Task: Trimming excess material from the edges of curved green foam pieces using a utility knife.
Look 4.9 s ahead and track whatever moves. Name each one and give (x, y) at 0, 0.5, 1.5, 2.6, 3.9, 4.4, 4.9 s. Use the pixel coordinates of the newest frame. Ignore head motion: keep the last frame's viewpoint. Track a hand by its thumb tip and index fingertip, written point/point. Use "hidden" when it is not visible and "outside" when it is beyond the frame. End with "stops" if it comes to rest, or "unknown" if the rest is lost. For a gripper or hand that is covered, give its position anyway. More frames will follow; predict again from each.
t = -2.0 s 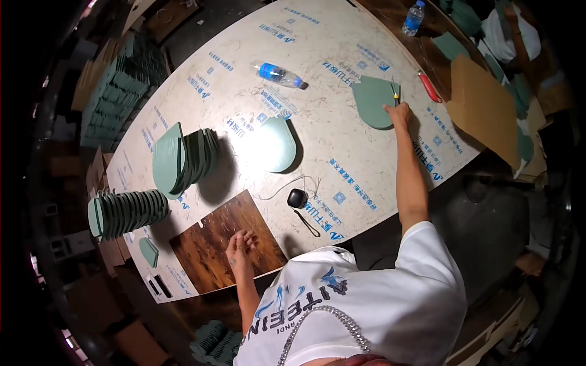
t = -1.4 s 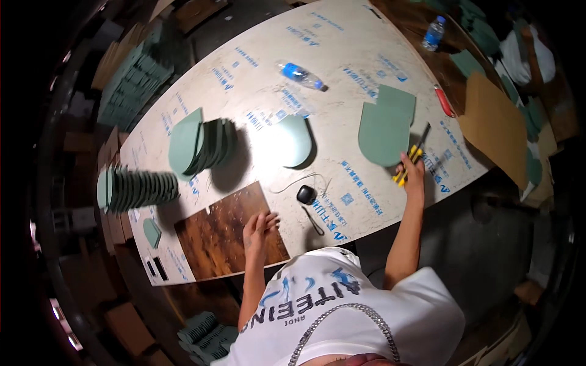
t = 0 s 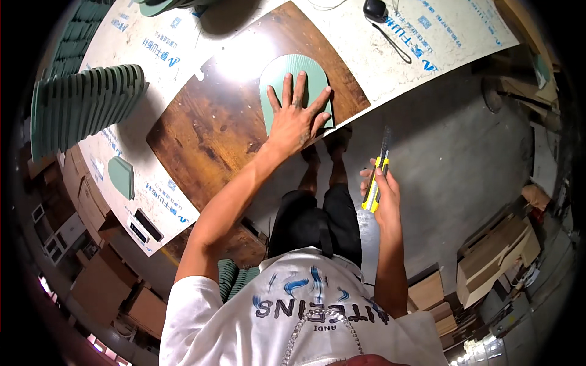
yellow and black utility knife: (377, 174) (349, 128) (348, 84) (340, 51) (355, 79) (348, 53) (320, 21)
arch-shaped green foam piece: (295, 94) (305, 74) (306, 79) (302, 74) (291, 62) (293, 62) (297, 61)
left hand: (328, 116)/(330, 91) (305, 66)/(280, 48) (287, 74)/(277, 58) (288, 59)/(269, 51) (271, 49)/(253, 43) (269, 47)/(258, 40) (278, 47)/(270, 37)
right hand: (381, 167)/(371, 161) (351, 150)/(362, 130) (355, 99)/(358, 78) (354, 65)/(351, 48) (364, 94)/(364, 69) (359, 62)/(355, 45) (330, 31)/(334, 17)

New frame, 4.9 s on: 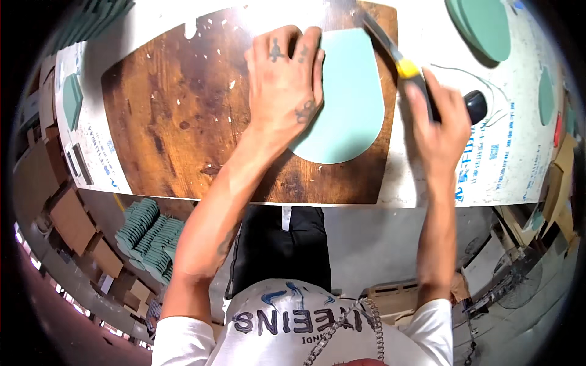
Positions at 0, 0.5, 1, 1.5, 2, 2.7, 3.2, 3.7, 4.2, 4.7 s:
yellow and black utility knife: (405, 67) (386, 241) (387, 197) (361, 181) (371, 142) (378, 153) (385, 116) (396, 136) (385, 133) (410, 114)
arch-shaped green foam piece: (330, 94) (348, 198) (315, 97) (320, 88) (318, 96) (309, 90) (307, 88) (314, 89) (309, 87) (316, 93)
left hand: (318, 55)/(318, 33) (326, 242)/(336, 190) (282, 75)/(265, 46) (315, 42)/(298, 11) (297, 43)/(300, 17) (312, 48)/(293, 28) (305, 53)/(294, 28) (320, 71)/(319, 39) (295, 73)/(272, 46) (300, 67)/(284, 40)
right hand: (406, 92)/(425, 77) (360, 235)/(362, 235) (369, 226)/(395, 197) (349, 204)/(373, 191) (364, 167)/(388, 147) (370, 177)/(395, 156) (386, 136)/(403, 113) (390, 161)/(410, 140) (384, 160)/(405, 142) (412, 133)/(425, 108)

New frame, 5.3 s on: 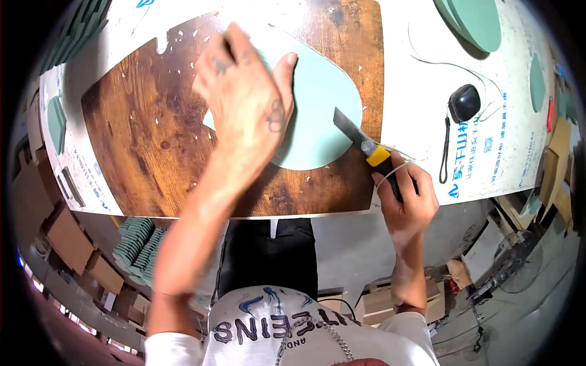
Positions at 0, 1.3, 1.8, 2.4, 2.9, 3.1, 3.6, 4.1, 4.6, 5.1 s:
yellow and black utility knife: (375, 154) outside (394, 274) (412, 156) (448, 144) (471, 136) hidden hidden hidden hidden
arch-shaped green foam piece: (291, 101) (300, 105) (326, 104) (343, 125) (351, 130) (362, 156) hidden hidden hidden hidden
left hand: (292, 57)/(254, 26) (272, 60)/(276, 46) (307, 60)/(304, 39) (320, 108)/(310, 76) (333, 121)/(318, 110) (309, 123)/(302, 124) outside unknown
right hand: (378, 178)/(394, 158) (372, 19)/(388, 5) (404, 248)/(398, 254) (383, 165)/(388, 158) (385, 142)/(408, 129) (410, 168)/(433, 124) unknown

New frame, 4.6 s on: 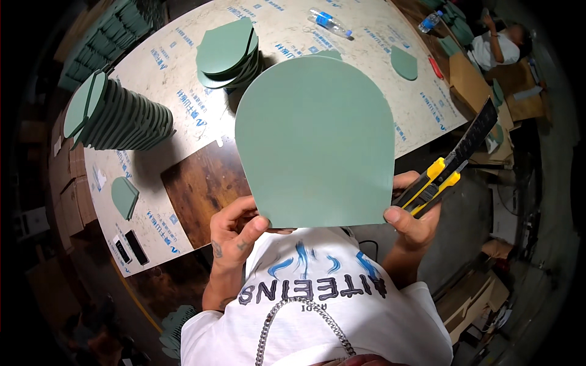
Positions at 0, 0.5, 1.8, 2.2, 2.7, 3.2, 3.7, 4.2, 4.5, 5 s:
yellow and black utility knife: (443, 171) (425, 171) (326, 173) (334, 173) (344, 156) (354, 147) (343, 111) (350, 107) (360, 60) (353, 36)
arch-shaped green foam piece: (317, 145) (316, 160) (202, 201) (208, 198) (219, 179) (238, 167) (261, 172) (210, 48) (312, 76) (335, 93)
left hand: (260, 222)/(269, 198) (264, 258)/(264, 225) (209, 154)/(226, 144) (214, 147)/(234, 135) (219, 143)/(248, 123) (233, 116)/(272, 114) (212, 144)/(234, 144) (191, 65)/(196, 62) (286, 106)/(302, 84) (316, 149)/(329, 130)
right hand: (389, 216)/(385, 182) (390, 211)/(379, 176) (293, 228)/(294, 211) (297, 237)/(301, 207) (308, 214)/(310, 196) (321, 196)/(331, 169) (322, 141)/(328, 131) (338, 113)/(338, 117) (346, 74)/(334, 76) (344, 47)/(325, 47)

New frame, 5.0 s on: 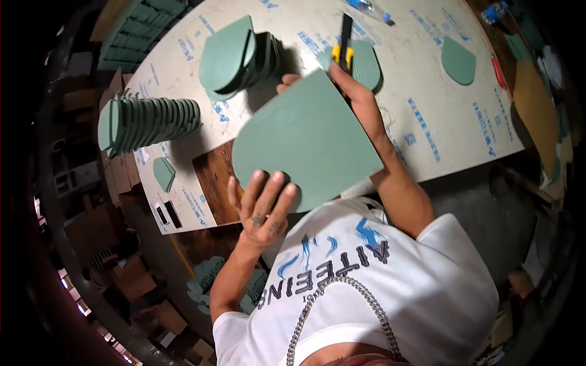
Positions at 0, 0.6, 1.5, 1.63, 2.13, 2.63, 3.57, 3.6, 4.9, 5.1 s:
yellow and black utility knife: (343, 53) (330, 85) (386, 93) (392, 77) (396, 78) (407, 139) (334, 220) (338, 215) (460, 92) (476, 67)
arch-shaped green foam piece: (307, 142) (305, 156) (350, 70) (351, 71) (354, 78) (349, 193) (298, 219) (301, 216) (358, 74) (358, 74)
left hand: (282, 200)/(293, 186) (280, 202)/(290, 185) (208, 105)/(200, 111) (242, 113)/(241, 112) (286, 130)/(288, 128) (280, 182)/(305, 163) (250, 195)/(256, 202) (251, 192)/(257, 198) (255, 184)/(263, 182) (254, 177)/(262, 176)
right hand: (333, 69)/(298, 79) (318, 91)/(303, 103) (371, 96)/(374, 101) (374, 85)/(383, 90) (376, 86)/(381, 80) (380, 182)/(376, 156) (316, 235)/(318, 220) (320, 231)/(322, 215) (444, 87)/(447, 92) (466, 69)/(475, 77)

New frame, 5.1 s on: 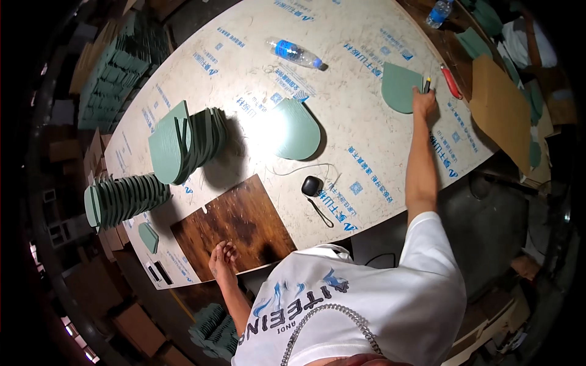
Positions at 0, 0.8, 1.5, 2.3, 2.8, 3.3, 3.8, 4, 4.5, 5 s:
yellow and black utility knife: (427, 84) (439, 106) (327, 212) (296, 290) (283, 262) (303, 270) (307, 254) (308, 262) (304, 261) (327, 289)
arch-shaped green foam piece: (401, 88) (408, 102) (277, 249) (259, 250) (258, 234) (263, 238) (269, 261) (270, 262) (267, 254) (265, 279)
left hand: (218, 245)/(225, 242) (268, 189)/(274, 187) (255, 225)/(265, 213) (253, 246)/(251, 234) (257, 223)/(251, 208) (258, 227)/(253, 214) (263, 244)/(254, 231) (263, 246)/(258, 230) (263, 245)/(258, 230) (248, 284)/(251, 279)
right hand: (416, 89)/(428, 95) (426, 109)/(427, 115) (310, 227)/(315, 226) (294, 290)/(294, 285) (285, 273)/(290, 268) (291, 276)/(300, 270) (292, 258)/(297, 251) (292, 262)/(294, 255) (290, 264)/(289, 260) (317, 283)/(321, 273)

